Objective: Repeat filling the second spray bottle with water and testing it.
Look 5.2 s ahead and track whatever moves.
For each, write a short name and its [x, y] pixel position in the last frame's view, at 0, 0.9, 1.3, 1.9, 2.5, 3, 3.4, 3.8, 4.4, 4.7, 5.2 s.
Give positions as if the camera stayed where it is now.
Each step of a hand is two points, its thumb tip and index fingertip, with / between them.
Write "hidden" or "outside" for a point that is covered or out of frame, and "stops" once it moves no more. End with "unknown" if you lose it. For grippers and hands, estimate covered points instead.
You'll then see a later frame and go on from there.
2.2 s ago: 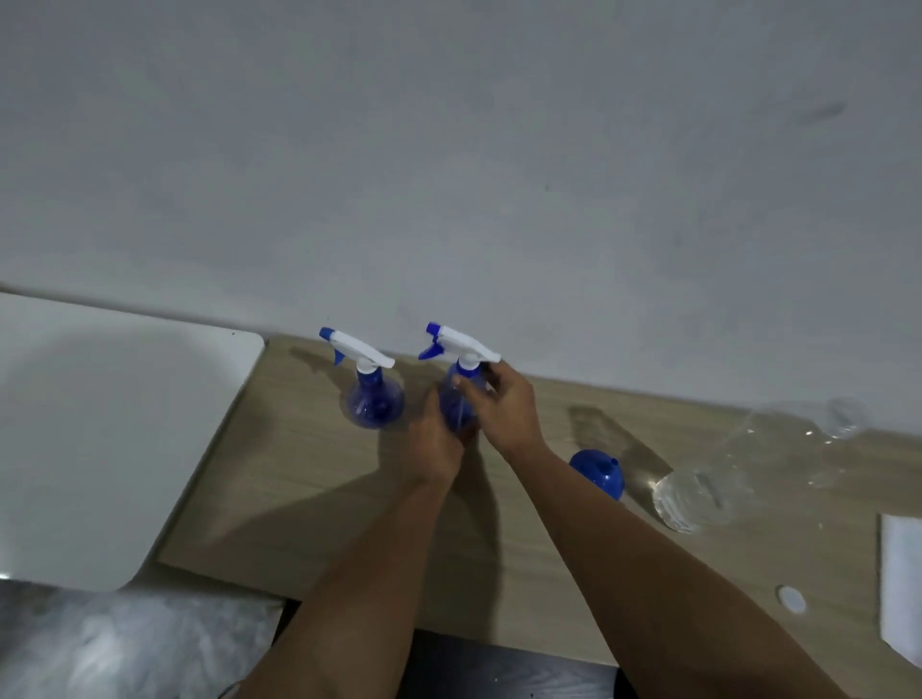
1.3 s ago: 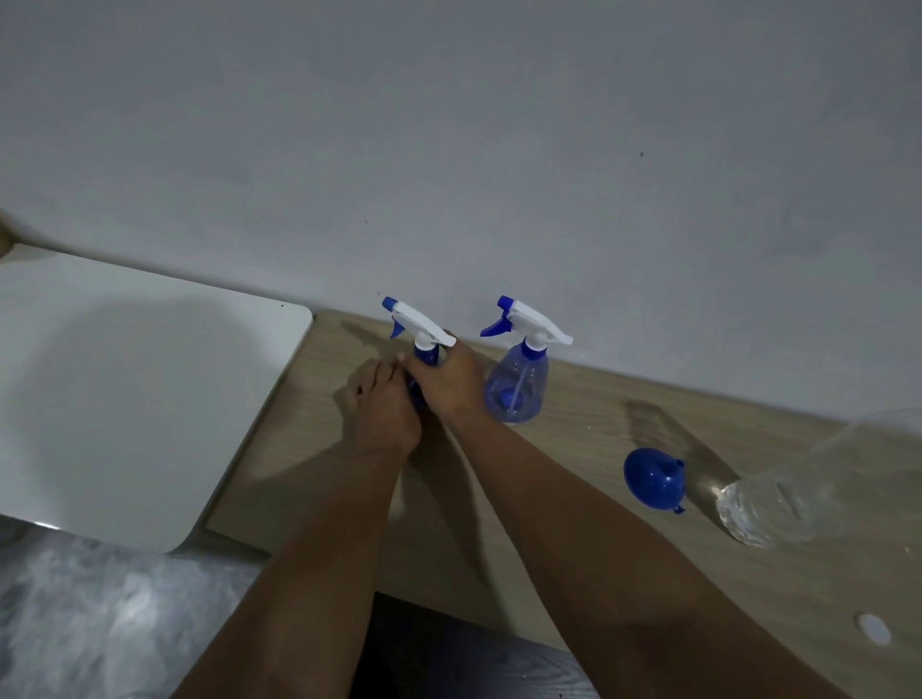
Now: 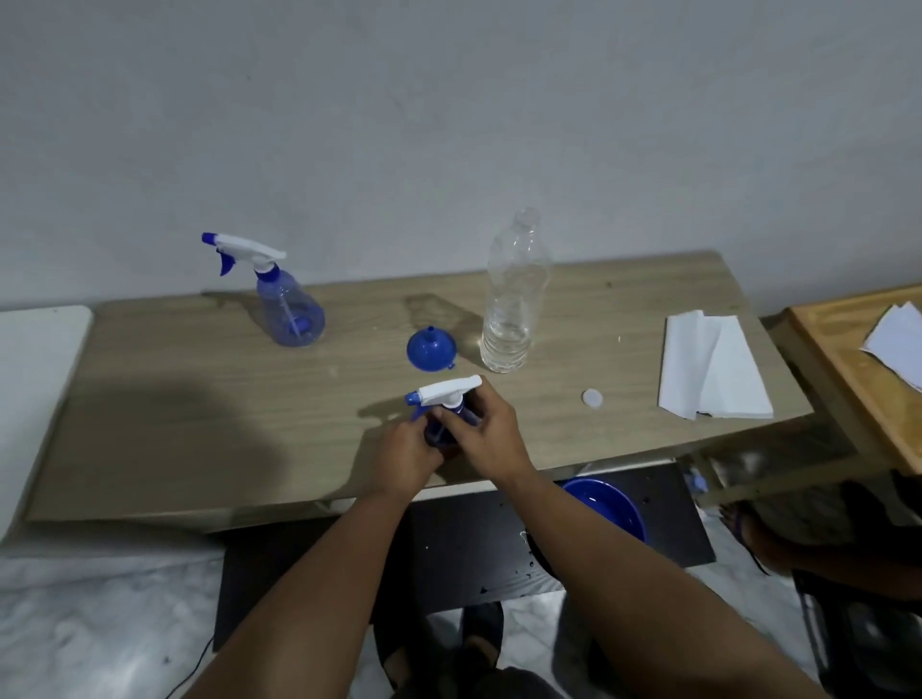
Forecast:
round blue spray bottle: [444, 431] [444, 432] [443, 433] [456, 425] [456, 422] [456, 421] [428, 420] [423, 419] [423, 420] [445, 418] [463, 415]
white and blue trigger spray head: [444, 393] [443, 391] [444, 387] [449, 293] [518, 411] [511, 414] [502, 425] stops
blue funnel: [431, 347] [431, 347] [431, 347] [431, 347] [431, 347] [431, 347] [424, 349] [415, 355] [419, 349] [440, 334] [454, 359]
left hand: [443, 443]/[435, 427] [463, 439]/[446, 412] [456, 444]/[437, 438] [477, 451]/[449, 411] [477, 449]/[443, 404] [479, 449]/[443, 406] [450, 446]/[416, 409] [430, 446]/[407, 410] [437, 445]/[412, 406] [459, 445]/[437, 409] [474, 437]/[455, 401]
right hand: [442, 416]/[450, 396] [445, 418]/[447, 395] [433, 424]/[442, 394] [454, 339]/[467, 313] [535, 432]/[533, 426] [530, 423]/[534, 404] [434, 342]/[432, 314] [435, 368]/[424, 336] [410, 360]/[422, 331] [422, 344]/[442, 300] [456, 394]/[482, 356]

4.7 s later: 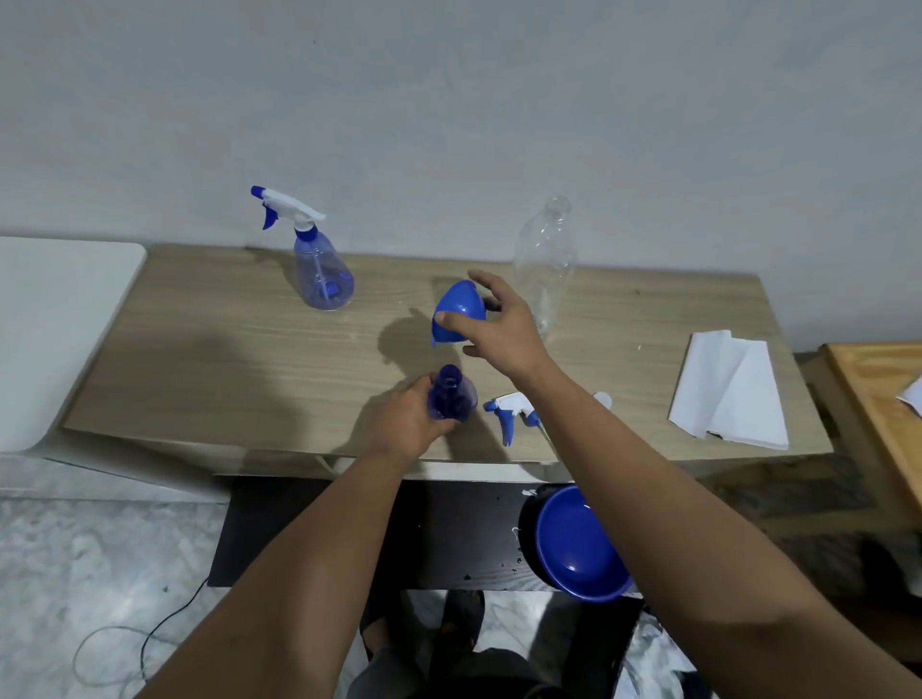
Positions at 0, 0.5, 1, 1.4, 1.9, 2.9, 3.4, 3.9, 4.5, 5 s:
round blue spray bottle: [451, 393] [469, 393] [463, 396] [470, 401] [470, 400] [467, 409] stops
blue funnel: [458, 311] [469, 337] [470, 353] stops
clear plastic water bottle: [543, 267] [543, 267] [543, 267] [543, 267] [556, 291] [585, 450] [591, 461] stops
left hand: [460, 421]/[445, 384] [477, 417]/[464, 380] [475, 414]/[459, 391] [482, 428]/[421, 340] [491, 405]/[441, 325] [481, 400]/[455, 336] [482, 396]/[457, 334] [484, 398]/[461, 339] stops
right hand: [438, 315]/[464, 277] [464, 369]/[495, 337] [465, 391]/[503, 322] [531, 305]/[601, 258] [533, 280]/[568, 277] [515, 401]/[535, 363] [515, 426]/[534, 384] [518, 416]/[541, 362] [513, 425]/[540, 359] [509, 420]/[531, 364]

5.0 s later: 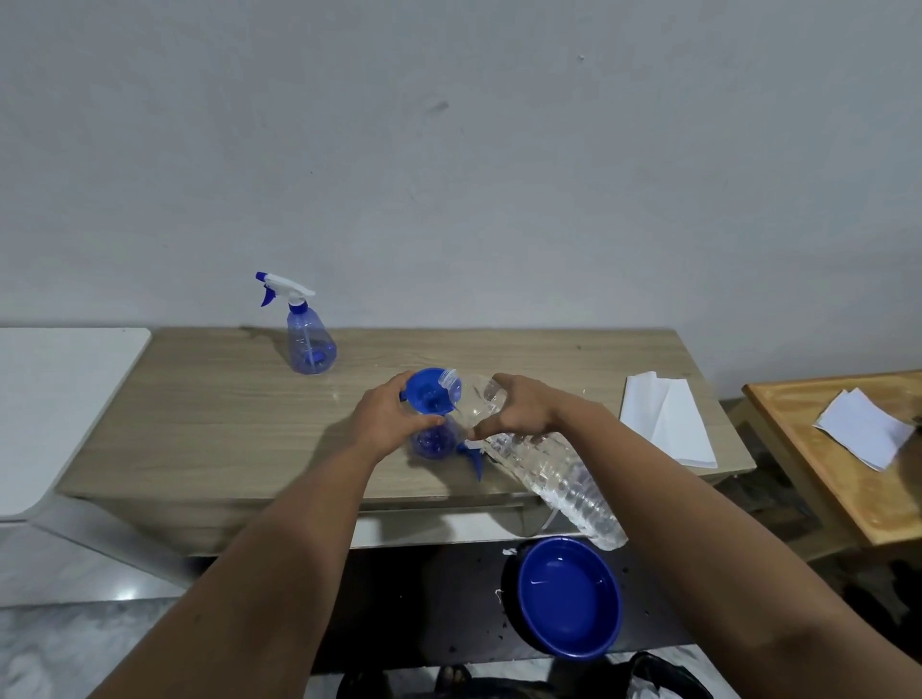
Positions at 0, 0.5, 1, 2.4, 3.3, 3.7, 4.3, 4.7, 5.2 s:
round blue spray bottle: [435, 440] [435, 435] [437, 430] [434, 432] [433, 421] [420, 425] [413, 432] stops
white and blue trigger spray head: [473, 453] [473, 453] [473, 453] [473, 453] [473, 453] [473, 453] [473, 453] [482, 441] [476, 403]
blue funnel: [431, 391] [433, 393] [433, 393] [420, 384] [440, 357] [447, 367] [427, 373] stops
clear plastic water bottle: [540, 463] [535, 382] [505, 320] [484, 311] stops
left hand: [445, 423]/[428, 380] [442, 441]/[402, 377] [455, 447]/[440, 422] [452, 436]/[429, 436] [437, 443]/[435, 424] [425, 448]/[417, 427] [416, 450]/[413, 416] stops
right hand: [468, 436]/[486, 395] [502, 351]/[525, 317] [485, 315]/[519, 283] [422, 415]/[431, 375] [433, 381]/[450, 357] [435, 391]/[464, 370] [418, 392]/[442, 378] [500, 437]/[507, 435] [486, 420]/[487, 422]

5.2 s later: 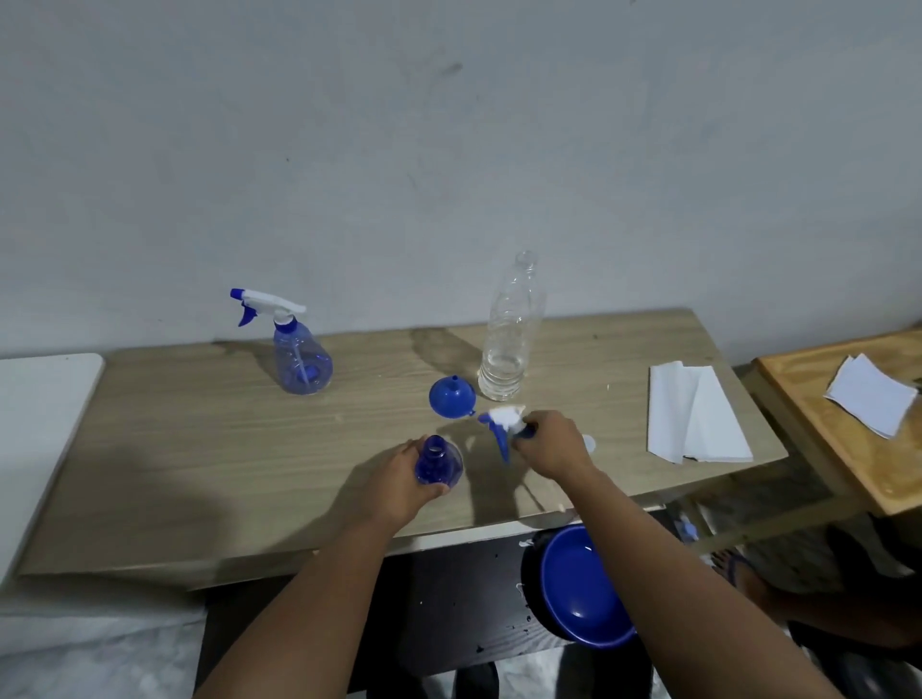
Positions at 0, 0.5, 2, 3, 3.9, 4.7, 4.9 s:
round blue spray bottle: [438, 461] [436, 461] [431, 476] [433, 475] [454, 475] [396, 513] [352, 530]
white and blue trigger spray head: [504, 421] [447, 345] [434, 441] [432, 442] [464, 421] [377, 401] [319, 414]
left hand: [450, 488]/[438, 450] [439, 490]/[440, 454] [420, 478]/[421, 449] [425, 492]/[422, 472] [470, 500]/[446, 467] [358, 548]/[300, 495] [307, 568]/[254, 522]
right hand: [518, 441]/[521, 444] [453, 374]/[442, 350] [432, 471]/[440, 443] [430, 465]/[429, 438] [442, 450]/[476, 437] [358, 424]/[333, 425] [301, 426]/[279, 437]

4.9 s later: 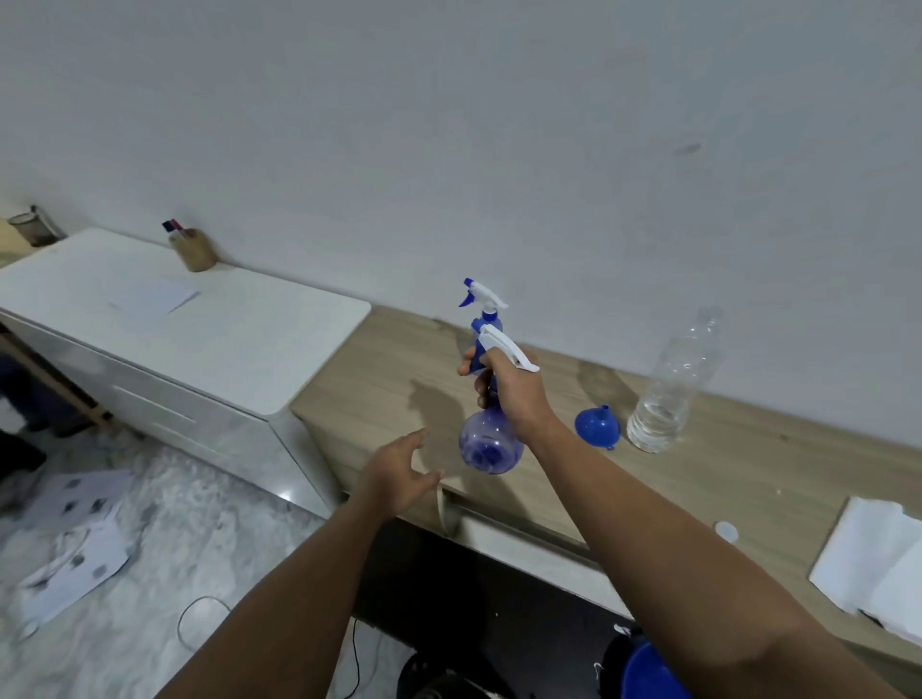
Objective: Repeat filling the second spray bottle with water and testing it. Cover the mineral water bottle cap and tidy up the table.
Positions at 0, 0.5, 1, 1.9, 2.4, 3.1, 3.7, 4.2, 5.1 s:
round blue spray bottle: [490, 438] [470, 508] [450, 509] [454, 520] [432, 414] [428, 342] [436, 344] stops
white and blue trigger spray head: [503, 346] [445, 416] [431, 415] [429, 423] [413, 338] [420, 300] [428, 300] stops
white bottle cap: [726, 532] [726, 532] [726, 532] [726, 532] [726, 532] [726, 532] [726, 532] [726, 460] [724, 306]
left hand: [442, 475]/[422, 430] [396, 433]/[383, 397] [389, 425]/[378, 389] [389, 422]/[377, 388] [419, 421]/[414, 376] [422, 338]/[429, 333] [457, 396]/[456, 380] [679, 405]/[650, 337] [716, 373]/[681, 330]
right hand: [484, 360]/[469, 362] [433, 430]/[439, 442] [421, 427]/[431, 440] [418, 431]/[431, 446] [403, 348]/[409, 350] [422, 323]/[429, 320] [483, 396]/[492, 384] [715, 518]/[731, 502] [729, 308]/[726, 294]

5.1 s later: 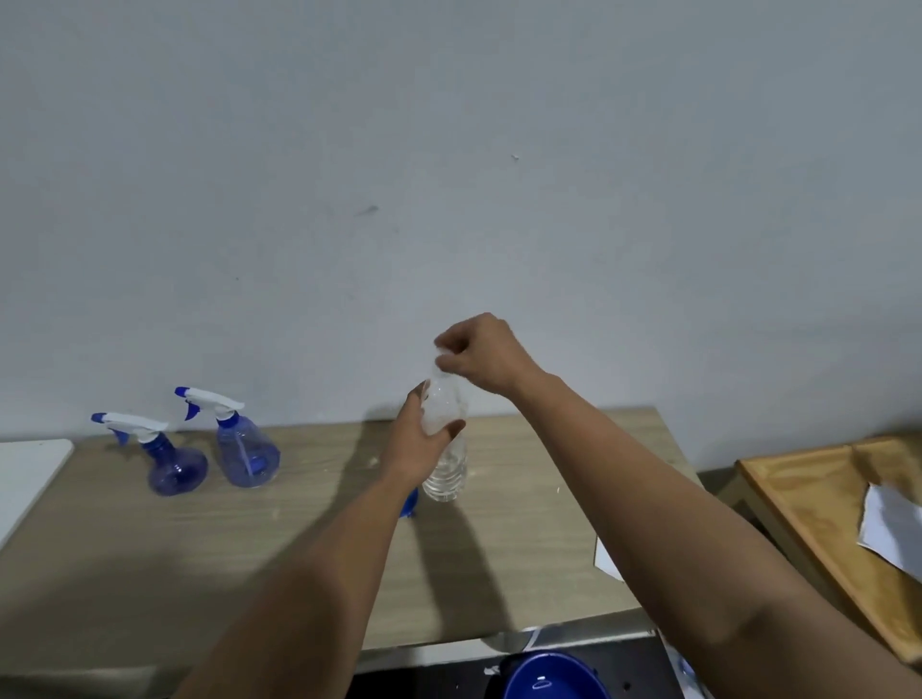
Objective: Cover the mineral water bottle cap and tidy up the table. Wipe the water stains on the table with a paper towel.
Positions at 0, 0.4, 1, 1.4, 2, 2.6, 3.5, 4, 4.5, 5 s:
blue funnel: [411, 502] [411, 502] [411, 502] [411, 502] [411, 502] [399, 495] [393, 435] stops
clear plastic water bottle: [445, 429] [444, 432] [446, 433] [442, 438] [447, 438] [449, 429] [427, 378] stops
white bottle cap: [445, 357] [441, 367] [448, 365] [441, 372] [451, 374] [449, 369] [425, 319] stops
white paper towel: [606, 559] [606, 559] [606, 559] [606, 559] [606, 559] [606, 559] [606, 559] [606, 559] [661, 516] [653, 515]
left hand: [463, 421]/[425, 383] [462, 423]/[426, 386] [464, 423]/[434, 390] [464, 425]/[428, 394] [467, 430]/[434, 395] [418, 520]/[383, 473] [409, 460]/[379, 424] [574, 524]/[563, 482] [650, 569]/[646, 530] [630, 515]/[624, 502]
right hand: [447, 360]/[444, 345] [440, 368]/[434, 357] [434, 376]/[445, 368] [434, 375]/[434, 363] [435, 381]/[446, 374] [422, 470]/[463, 428] [413, 439]/[454, 393] [619, 496]/[624, 485] [709, 554]/[711, 544] [681, 543]/[687, 534]

